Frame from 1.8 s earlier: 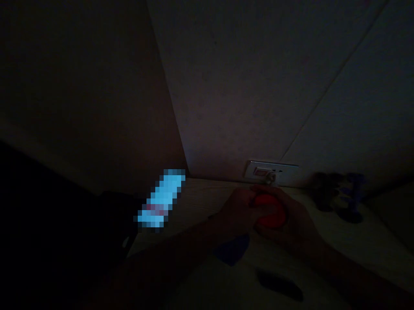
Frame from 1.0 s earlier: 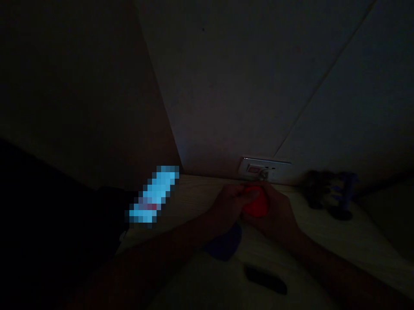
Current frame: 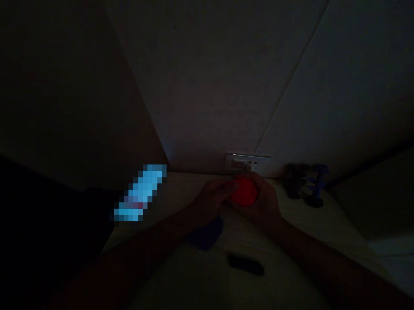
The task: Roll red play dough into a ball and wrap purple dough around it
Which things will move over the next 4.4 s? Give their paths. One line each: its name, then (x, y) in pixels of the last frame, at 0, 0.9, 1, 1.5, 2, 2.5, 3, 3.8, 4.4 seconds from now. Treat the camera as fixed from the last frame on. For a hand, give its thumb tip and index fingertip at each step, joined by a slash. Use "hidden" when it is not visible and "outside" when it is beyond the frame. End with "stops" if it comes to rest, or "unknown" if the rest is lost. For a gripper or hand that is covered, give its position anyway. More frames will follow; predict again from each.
red play dough: (243, 191) (242, 195) (236, 195) (238, 206) (238, 198) (241, 201) (241, 193) (240, 199) (237, 200)
left hand: (242, 185)/(243, 191) (243, 187)/(241, 197) (242, 186)/(240, 197) (254, 214)/(242, 207) (247, 196)/(240, 203) (240, 189)/(237, 203) (241, 185)/(239, 197) (240, 185)/(235, 196) (245, 189)/(241, 197)
right hand: (226, 199)/(235, 180) (225, 203)/(234, 182) (224, 210)/(232, 182) (225, 214)/(229, 191) (224, 212)/(229, 180) (224, 214)/(228, 187) (225, 210)/(235, 179) (222, 212)/(229, 184) (219, 218)/(224, 181)

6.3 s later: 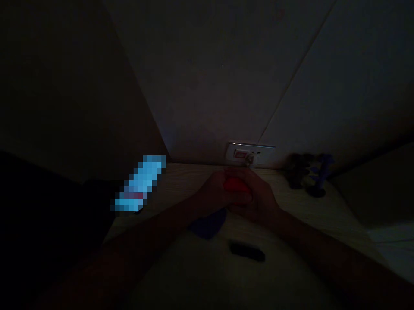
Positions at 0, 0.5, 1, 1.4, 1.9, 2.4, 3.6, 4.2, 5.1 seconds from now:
red play dough: (237, 190) (240, 189) (246, 186) (248, 184) (247, 183) (250, 182) (248, 183) (250, 184) (246, 188)
left hand: (254, 201)/(244, 190) (254, 201)/(244, 192) (252, 191)/(248, 189) (245, 179)/(246, 189) (243, 175)/(245, 185) (250, 184)/(250, 187) (253, 189)/(251, 184) (249, 181)/(249, 182) (247, 178)/(245, 188)
right hand: (226, 202)/(226, 177) (231, 202)/(229, 172) (230, 201)/(242, 172) (233, 194)/(238, 170) (232, 194)/(240, 165) (233, 191)/(243, 168) (233, 193)/(243, 169) (231, 196)/(239, 170) (230, 202)/(236, 174)

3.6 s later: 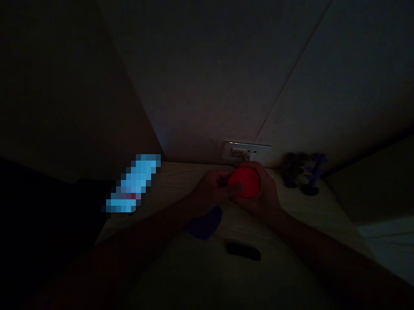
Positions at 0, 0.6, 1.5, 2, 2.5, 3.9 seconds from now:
red play dough: (244, 183) (246, 183) (242, 187) (237, 188) (235, 191) (238, 188)
left hand: (249, 188)/(246, 183) (244, 180)/(244, 181) (243, 177)/(241, 187) (248, 185)/(241, 189) (252, 207)/(244, 190) (248, 187)/(240, 191)
right hand: (229, 193)/(238, 168) (227, 195)/(234, 170) (226, 201)/(232, 173) (224, 200)/(224, 171) (224, 214)/(225, 178) (228, 196)/(229, 174)

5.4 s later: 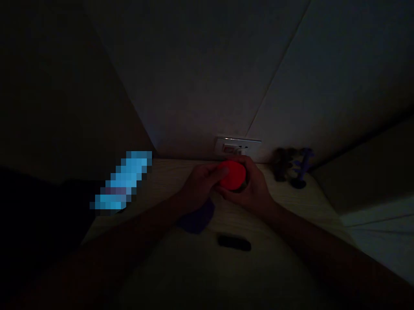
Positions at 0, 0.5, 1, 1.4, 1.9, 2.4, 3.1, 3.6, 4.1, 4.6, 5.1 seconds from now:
red play dough: (231, 175) (233, 179) (233, 178) (230, 179) (229, 180) (228, 188) (228, 189) (226, 181) (229, 186) (229, 180) (232, 176)
left hand: (232, 169)/(234, 173) (234, 174)/(234, 179) (237, 186)/(235, 183) (240, 185)/(233, 185) (240, 188)/(234, 182) (240, 198)/(237, 185) (243, 193)/(236, 188) (244, 197)/(232, 188) (242, 202)/(238, 182) (241, 194)/(235, 185) (241, 187)/(237, 177)
right hand: (216, 189)/(229, 163) (217, 191)/(221, 169) (219, 194)/(221, 161) (219, 193)/(221, 168) (218, 193)/(226, 170) (214, 217)/(214, 172) (215, 213)/(211, 172) (213, 202)/(215, 167) (216, 205)/(215, 176) (217, 200)/(219, 168) (220, 186)/(225, 165)

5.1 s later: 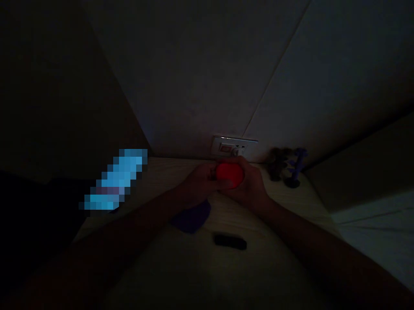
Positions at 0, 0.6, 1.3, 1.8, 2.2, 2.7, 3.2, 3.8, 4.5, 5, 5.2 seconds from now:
red play dough: (229, 175) (227, 180) (227, 174) (229, 180) (226, 182) (230, 176) (232, 174) (232, 177) (224, 183) (228, 175) (227, 182)
left hand: (238, 186)/(234, 176) (237, 191)/(231, 186) (233, 173)/(231, 172) (236, 182)/(231, 178) (235, 184)/(230, 180) (237, 187)/(233, 183) (237, 185)/(232, 182) (233, 172)/(232, 179) (232, 174)/(228, 182) (235, 180)/(230, 182) (235, 189)/(228, 186)
right hand: (217, 185)/(222, 165) (214, 198)/(211, 168) (213, 192)/(221, 161) (213, 191)/(218, 168) (214, 206)/(218, 166) (216, 190)/(218, 166) (218, 187)/(221, 166) (214, 188)/(222, 169) (208, 206)/(210, 166) (215, 191)/(219, 163) (213, 205)/(213, 164)

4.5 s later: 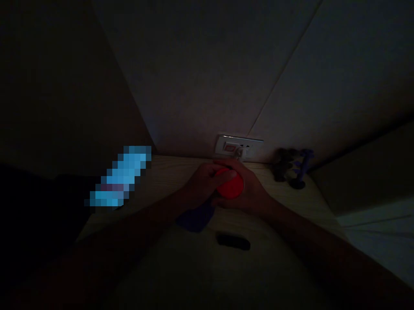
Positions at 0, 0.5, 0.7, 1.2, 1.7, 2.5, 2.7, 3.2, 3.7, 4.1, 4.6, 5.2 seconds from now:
red play dough: (229, 183) (233, 175) (231, 182) (236, 176) (237, 179) (232, 179) (237, 176) (231, 171) (229, 173) (229, 176) (231, 170) (233, 170)
left hand: (237, 174)/(233, 182) (240, 180)/(235, 182) (240, 190)/(232, 186) (236, 168)/(236, 176) (234, 170)/(230, 179) (231, 167)/(231, 170) (237, 170)/(235, 172) (233, 164)/(232, 163) (231, 166)/(232, 163) (230, 166)/(231, 162) (233, 169)/(230, 153) (238, 179)/(235, 171)
right hand: (212, 205)/(215, 165) (219, 191)/(223, 163) (218, 205)/(217, 163) (217, 187)/(226, 165) (218, 193)/(226, 167) (221, 191)/(233, 168) (221, 189)/(237, 166) (237, 180)/(232, 160) (235, 178)/(228, 163) (238, 177)/(228, 169) (239, 171)/(231, 165) (234, 174)/(231, 163)

